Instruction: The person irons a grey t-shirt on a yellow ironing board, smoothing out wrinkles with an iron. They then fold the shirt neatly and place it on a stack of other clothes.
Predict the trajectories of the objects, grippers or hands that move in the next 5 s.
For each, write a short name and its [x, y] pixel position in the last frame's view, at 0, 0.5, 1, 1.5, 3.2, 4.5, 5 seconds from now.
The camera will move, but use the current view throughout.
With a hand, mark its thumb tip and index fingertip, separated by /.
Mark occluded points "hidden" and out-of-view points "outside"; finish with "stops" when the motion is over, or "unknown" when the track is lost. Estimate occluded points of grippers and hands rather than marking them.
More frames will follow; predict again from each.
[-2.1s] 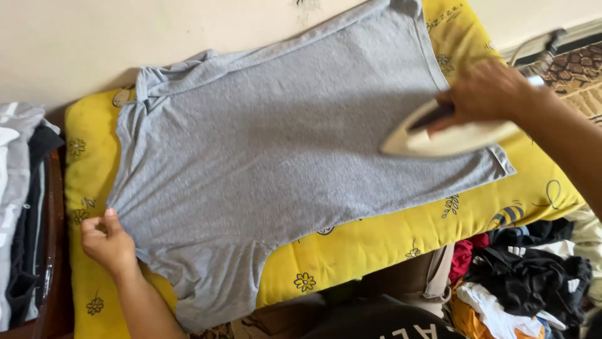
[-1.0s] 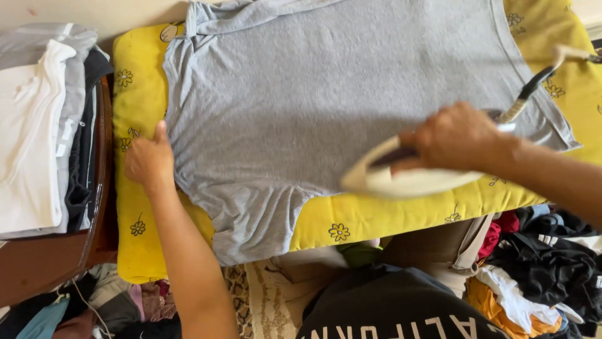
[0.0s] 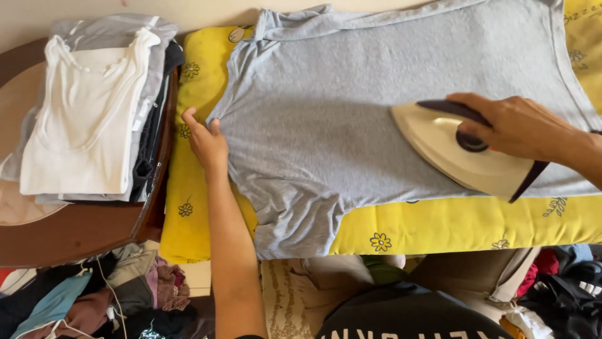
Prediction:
grey t-shirt: [390, 113] [402, 104] [396, 102] [401, 109] [384, 111] [443, 138] [437, 125]
cream and purple iron: [468, 146] [294, 125] [365, 156] [352, 158] hidden outside [565, 68]
left hand: [213, 123]/[196, 111] [217, 133]/[189, 127] [237, 190]/[195, 179] [235, 197]/[190, 186] [267, 210]/[263, 189] [326, 265]/[315, 242] [251, 109]/[240, 103]
right hand: [463, 126]/[451, 99] [276, 111]/[257, 92] [351, 148]/[323, 133] [346, 143]/[331, 120] unknown

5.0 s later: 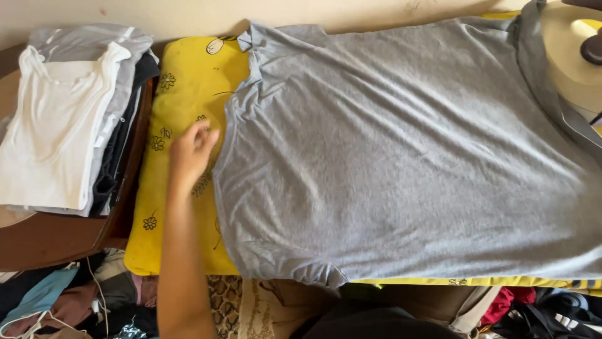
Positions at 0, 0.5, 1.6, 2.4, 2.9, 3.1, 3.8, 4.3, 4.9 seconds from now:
grey t-shirt: [404, 155] [393, 158] [381, 154] [365, 152] [357, 145] [353, 149] [375, 155] stops
cream and purple iron: [538, 106] [470, 155] [384, 212] [334, 188] [268, 208] [245, 204] [327, 231] [307, 184] [314, 163]
left hand: [217, 130]/[208, 122] [233, 68]/[220, 69] [220, 196]/[198, 177] [212, 228]/[184, 216] [214, 258]/[164, 252] [208, 262]/[158, 257] [246, 61]/[231, 69] [239, 155]/[210, 124] [279, 272]/[258, 225]

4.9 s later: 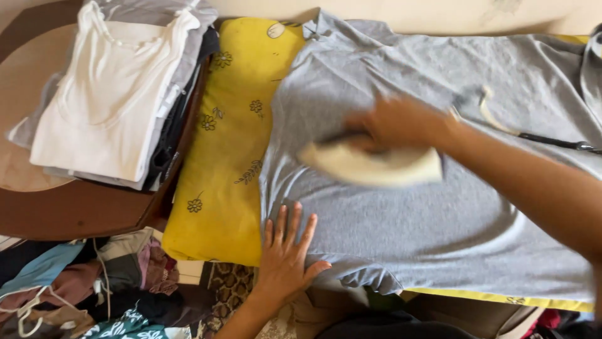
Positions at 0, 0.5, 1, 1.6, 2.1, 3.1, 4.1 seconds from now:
cream and purple iron: [374, 158] [454, 229] [454, 229] [451, 222] [469, 85] outside outside
left hand: [331, 265]/[313, 214] [353, 83]/[344, 74] [355, 56]/[340, 32] [345, 139]/[329, 109] [326, 157]/[308, 127] [319, 159]/[303, 130] [291, 39]/[267, 37]
right hand: [350, 143]/[344, 133] [457, 89]/[453, 81] [515, 35]/[511, 21] [435, 222]/[435, 200] [445, 68]/[469, 59] outside [578, 32]/outside

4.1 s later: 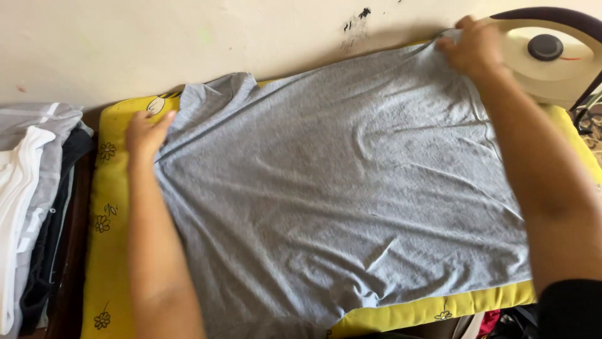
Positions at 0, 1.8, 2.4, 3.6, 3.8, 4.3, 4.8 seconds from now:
left hand: [174, 112]/[153, 115] [168, 335]/[151, 331] [147, 150]/[131, 139] [202, 186]/[186, 153] [189, 191]/[173, 165] outside outside
right hand: [435, 40]/[459, 29] [557, 214]/[548, 206] [472, 74]/[486, 68] [401, 116]/[412, 83] [436, 122]/[454, 99] [574, 259]/[587, 235] [580, 238]/[568, 235]

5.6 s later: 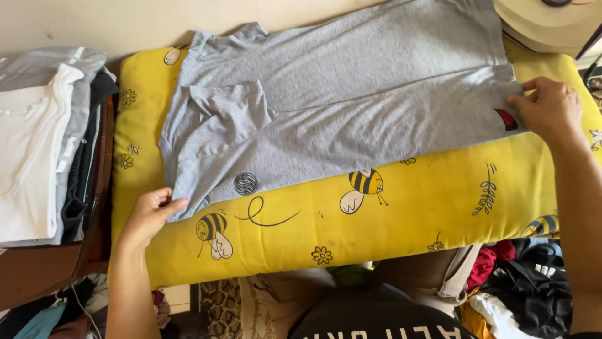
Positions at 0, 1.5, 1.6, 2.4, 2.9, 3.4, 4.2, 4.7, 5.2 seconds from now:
cream and purple iron: [550, 21] [550, 21] [550, 21] [550, 21] [550, 21] [550, 21] [550, 21] [550, 21] [530, 51]
left hand: [183, 200]/[186, 197] [207, 192]/[203, 168] [244, 156]/[250, 140] [288, 175]/[282, 146] [187, 216]/[174, 220] [167, 216]/[159, 218] [296, 220]/[287, 179] [326, 166]/[320, 129] [342, 200]/[336, 156]
right hand: [512, 92]/[523, 88] [528, 89]/[534, 79] [521, 71]/[532, 71] [443, 85]/[455, 65] [249, 109]/[256, 101] [200, 85]/[209, 84] [461, 97]/[491, 70] [481, 75]/[503, 63] unknown

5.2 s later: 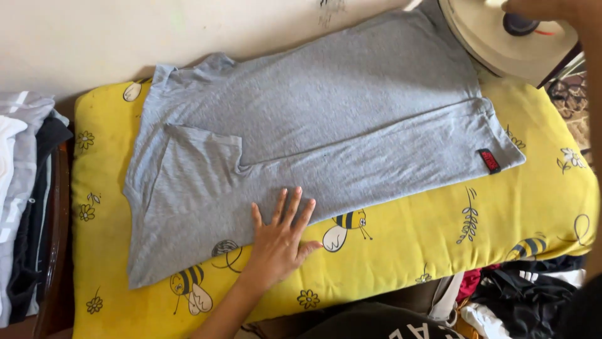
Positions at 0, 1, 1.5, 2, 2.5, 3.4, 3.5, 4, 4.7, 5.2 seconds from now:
grey t-shirt: [310, 141] [310, 141] [310, 141] [310, 141] [308, 132] [303, 127] [302, 126] [301, 141] [308, 144] [310, 137]
cream and purple iron: [497, 97] [456, 161] [315, 214] [297, 206] [236, 249] [178, 249] [197, 239] [496, 159] [471, 63] hidden
left hand: [321, 240]/[310, 197] [326, 269]/[312, 221] [292, 275]/[269, 232] [208, 278]/[178, 258] [137, 275]/[93, 271] [121, 280]/[92, 278] [120, 281]/[91, 277] [122, 277]/[93, 274] [115, 280]/[78, 272] [170, 181]/[183, 169]

